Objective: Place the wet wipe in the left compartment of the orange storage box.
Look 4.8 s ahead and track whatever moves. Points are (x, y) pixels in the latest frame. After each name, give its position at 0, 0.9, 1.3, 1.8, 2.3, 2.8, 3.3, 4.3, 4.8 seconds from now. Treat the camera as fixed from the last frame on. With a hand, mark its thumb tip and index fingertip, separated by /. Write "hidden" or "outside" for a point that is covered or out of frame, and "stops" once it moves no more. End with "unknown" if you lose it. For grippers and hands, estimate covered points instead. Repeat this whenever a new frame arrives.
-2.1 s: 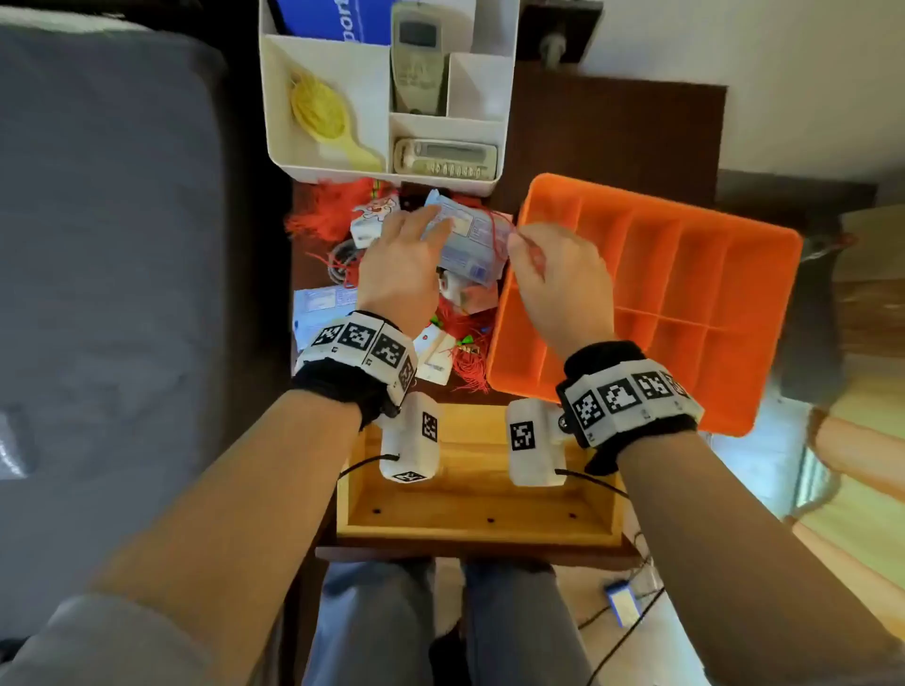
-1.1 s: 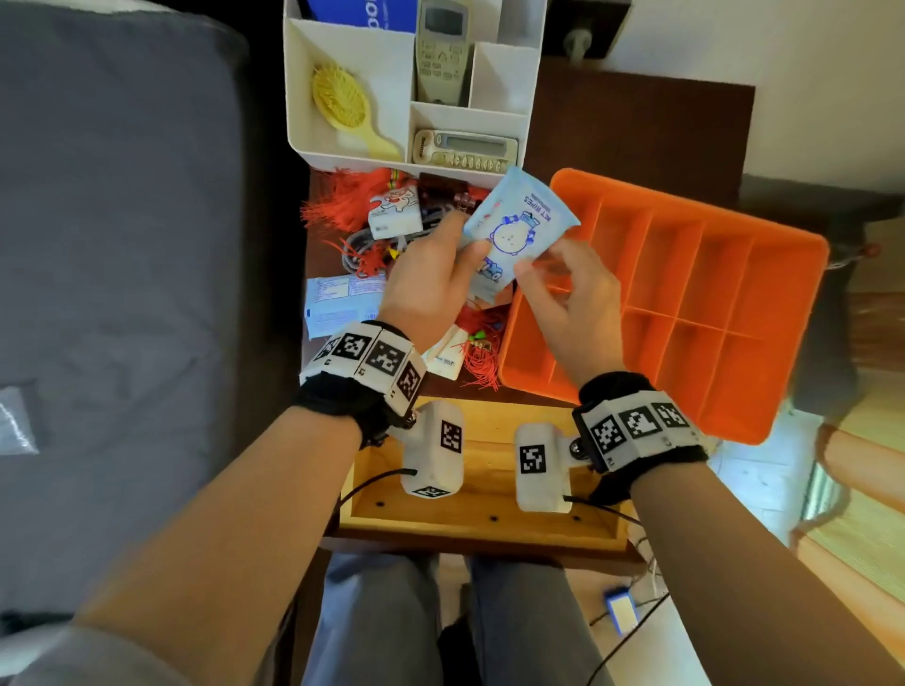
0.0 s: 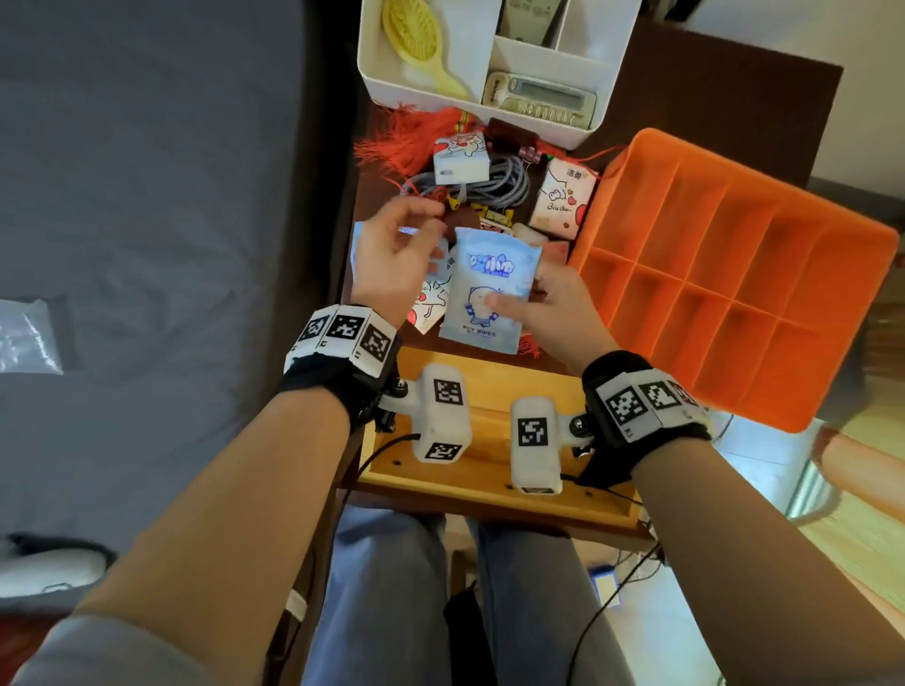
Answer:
blue wet wipe packet: (489, 290) (518, 281) (529, 285) (529, 283) (543, 288) (575, 299) (641, 327) (620, 311) (602, 303)
blue wet wipe packet: (362, 252) (415, 251) (421, 255) (422, 244) (478, 282) (515, 310) (577, 309) (663, 294) (627, 303)
left hand: (432, 227)/(442, 211) (381, 248)/(396, 241) (424, 282)/(405, 232) (405, 253)/(401, 233) (499, 316)/(478, 267) (559, 329)/(537, 293) (593, 294)/(598, 269) (570, 281)/(574, 259) (574, 284)/(586, 268)
right hand: (484, 296)/(486, 277) (510, 287)/(522, 259) (524, 290)/(533, 268) (525, 288)/(534, 265) (542, 289)/(543, 273) (578, 300)/(579, 282) (633, 319)/(637, 302) (617, 308)/(635, 294) (615, 285)/(632, 301)

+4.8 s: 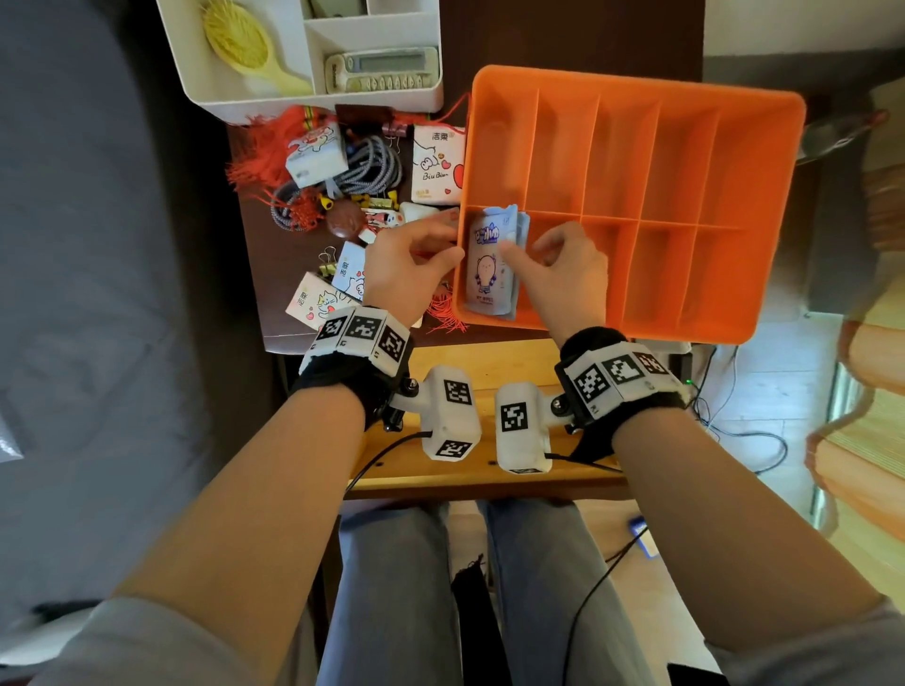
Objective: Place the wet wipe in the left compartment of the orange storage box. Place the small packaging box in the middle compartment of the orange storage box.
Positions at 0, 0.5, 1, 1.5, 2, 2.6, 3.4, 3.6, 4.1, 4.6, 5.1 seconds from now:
blue wet wipe packet: (491, 262) (488, 263) (489, 285) stops
small pale blue cartoon box: (317, 156) (317, 156) (317, 156) (320, 153) (324, 141) (399, 191) (431, 240) (437, 250) (442, 270) (461, 279) (515, 270)
small pale blue cartoon box: (351, 269) (351, 269) (351, 269) (351, 269) (351, 269) (351, 269) (351, 269) (366, 275) (369, 271) (417, 261) (463, 249)
left hand: (459, 250)/(465, 230) (459, 251)/(461, 238) (384, 216)/(383, 194) (326, 186)/(309, 136) (298, 157)/(291, 138) (385, 218)/(363, 187) (404, 284)/(319, 248) (407, 286)/(332, 249) (402, 292)/(347, 244) (452, 294)/(390, 230) (496, 280)/(431, 173)
right hand: (500, 239)/(527, 250) (485, 265)/(509, 280) (477, 222)/(481, 247) (444, 191)/(442, 202) (436, 179)/(432, 189) (420, 203)/(425, 151) (434, 218)/(443, 192) (442, 227)/(450, 205) (451, 241)/(446, 226) (466, 246)/(450, 237) (513, 237)/(512, 218)

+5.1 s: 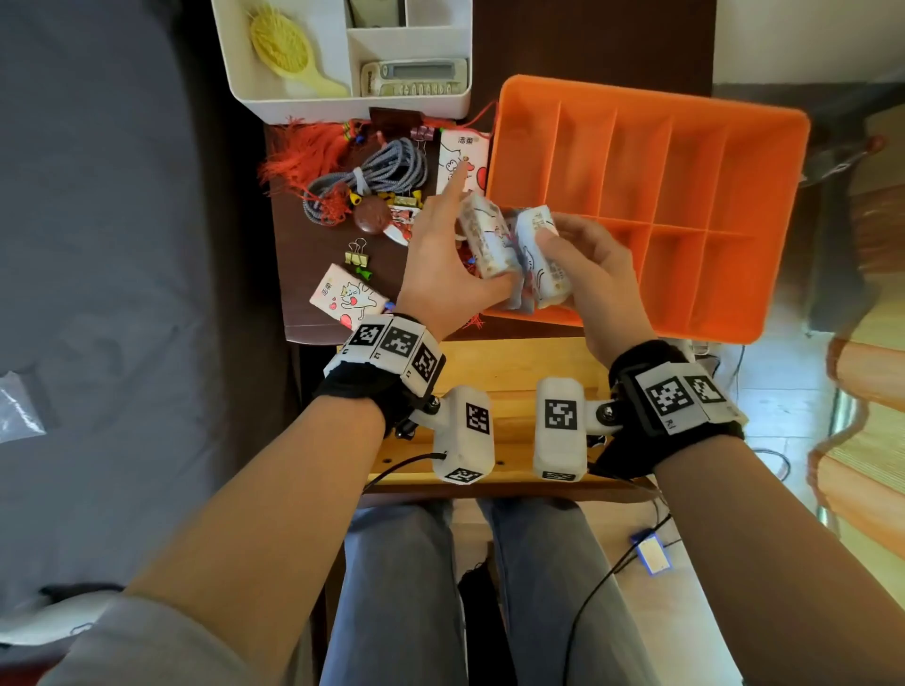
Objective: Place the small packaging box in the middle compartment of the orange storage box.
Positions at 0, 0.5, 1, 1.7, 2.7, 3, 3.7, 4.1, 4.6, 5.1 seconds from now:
small pale blue cartoon box: (543, 256) (606, 249) (588, 270) (575, 277) stops
small pale blue cartoon box: (489, 240) (571, 240) (557, 267) (550, 275) stops
small pink cartoon box: (462, 160) (462, 160) (462, 160) (462, 160) (467, 159) (468, 164) (442, 198) (412, 240) (410, 261) (415, 264)
left hand: (518, 272)/(461, 170) (580, 282)/(559, 190) (562, 311)/(563, 221) (551, 261)/(555, 244) (476, 173)/(443, 161) (473, 171)/(452, 172) (422, 195)/(444, 216) (415, 241)/(428, 244) (377, 308)/(316, 263) (376, 315)/(307, 270)
right hand: (539, 229)/(537, 213) (602, 227)/(599, 216) (586, 244)/(599, 238) (576, 259)/(572, 236) (552, 208)/(548, 196) (553, 207)/(549, 194) (434, 239)/(451, 180) (389, 287)/(415, 185) (391, 307)/(418, 221) (397, 307)/(423, 227)

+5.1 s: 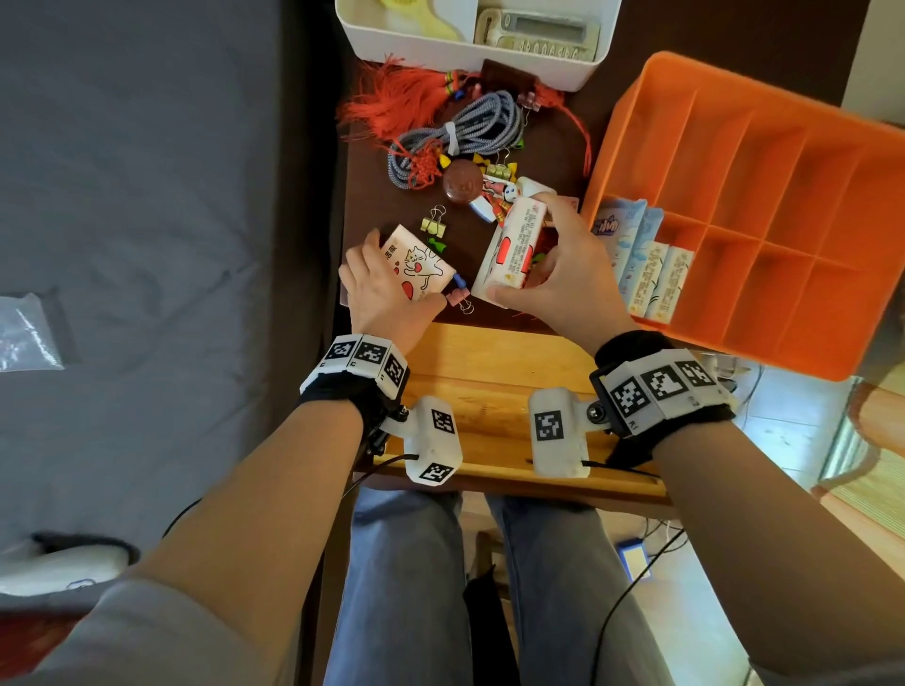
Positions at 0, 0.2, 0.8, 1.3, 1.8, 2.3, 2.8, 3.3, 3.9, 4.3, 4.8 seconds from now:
small pink cartoon box: (516, 243) (520, 243) (530, 252) (577, 234) (603, 232) (618, 219) (741, 256) (742, 295) (721, 300) (728, 293) (728, 293)
small pink cartoon box: (416, 265) (414, 263) (449, 246) (521, 238) (546, 227) (578, 218) (694, 248) (720, 282) (699, 292) (703, 283) (703, 283)
left hand: (446, 292)/(377, 231) (444, 294)/(371, 231) (493, 277)/(430, 220) (539, 253)/(514, 208) (574, 284)/(555, 203) (600, 266)/(582, 176) (695, 242)/(675, 200) (721, 268)/(730, 233) (711, 257)/(707, 243) (712, 263)/(731, 220) (517, 158)/(514, 120)
right hand: (486, 287)/(526, 203) (487, 289)/(527, 204) (496, 295)/(535, 211) (535, 277)/(575, 201) (564, 280)/(598, 190) (589, 279)/(630, 173) (742, 253)/(754, 201) (751, 283)/(763, 245) (730, 288)/(732, 260) (733, 283)/(732, 255) (630, 206)/(619, 190)

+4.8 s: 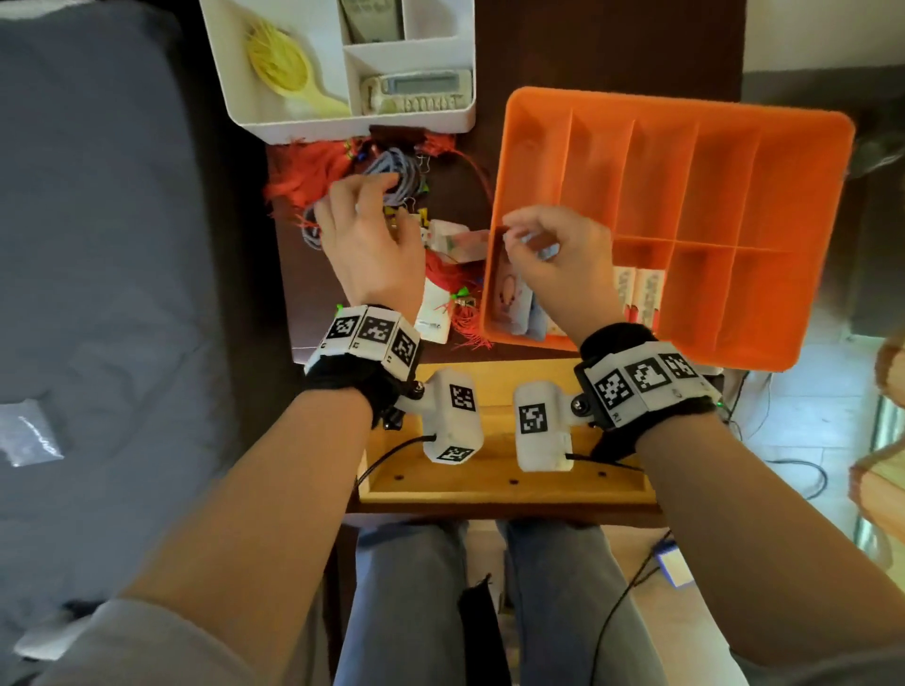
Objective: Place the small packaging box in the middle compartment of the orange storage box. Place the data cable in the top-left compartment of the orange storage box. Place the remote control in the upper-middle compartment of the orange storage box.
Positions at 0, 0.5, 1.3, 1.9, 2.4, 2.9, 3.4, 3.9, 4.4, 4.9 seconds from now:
coiled gray data cable: (393, 181) (369, 199) (361, 193) (380, 186) (479, 170) (554, 148) (535, 147) stops
left hand: (398, 215)/(392, 180) (333, 221)/(312, 205) (325, 216)/(338, 210) (333, 229)/(330, 192) (420, 223)/(416, 201) (507, 203)/(502, 200) (509, 199)/(507, 201) (422, 228)/(437, 212) (425, 279)/(410, 279) (424, 284)/(404, 295)
right hand: (514, 237)/(503, 224) (433, 221)/(426, 211) (388, 253)/(385, 223) (371, 188)/(395, 184) (480, 154)/(498, 137) (558, 125)/(578, 115) (518, 144)/(541, 151) (513, 182)/(517, 193) (463, 247)/(455, 240) (461, 251)/(458, 227)

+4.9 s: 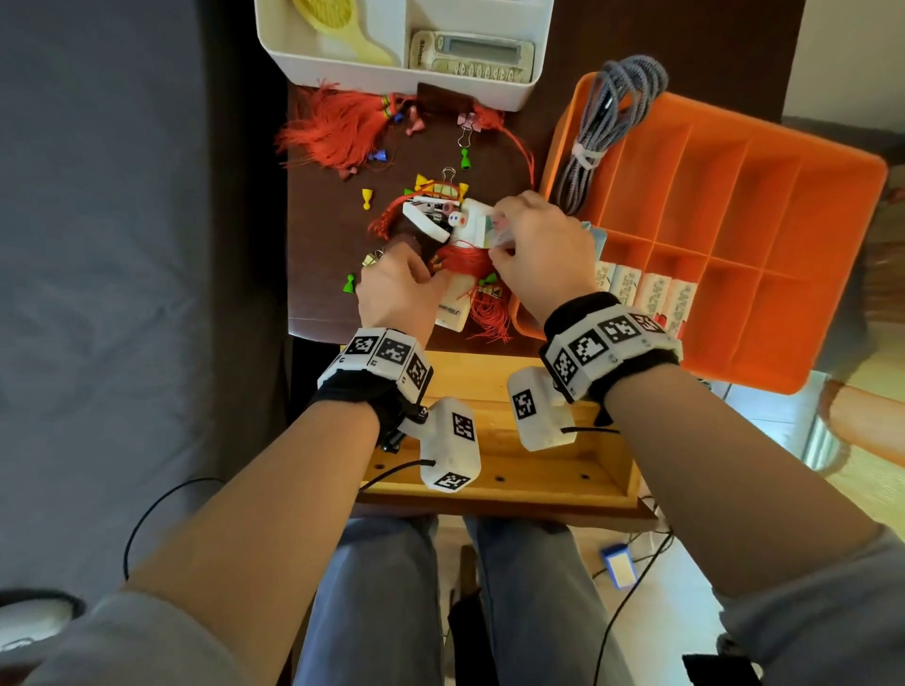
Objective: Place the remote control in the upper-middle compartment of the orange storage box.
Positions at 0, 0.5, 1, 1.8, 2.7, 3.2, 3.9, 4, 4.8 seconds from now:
white remote control: (455, 297) (456, 278) (459, 284) (447, 281) (490, 240) (533, 251) (678, 146) (668, 152) (650, 160)
left hand: (452, 266)/(428, 274) (478, 296)/(439, 254) (485, 293)/(444, 280) (451, 289)/(429, 284) (471, 252)/(440, 224) (505, 201)/(497, 189) (548, 173)/(546, 151) (545, 176)/(549, 155) (543, 180)/(549, 162)
right hand: (499, 236)/(496, 211) (495, 259)/(490, 250) (492, 288)/(476, 287) (484, 281)/(482, 236) (534, 237)/(551, 205) (528, 251)/(522, 233) (662, 150)/(682, 122) (654, 157)/(671, 129) (649, 174)/(675, 163)

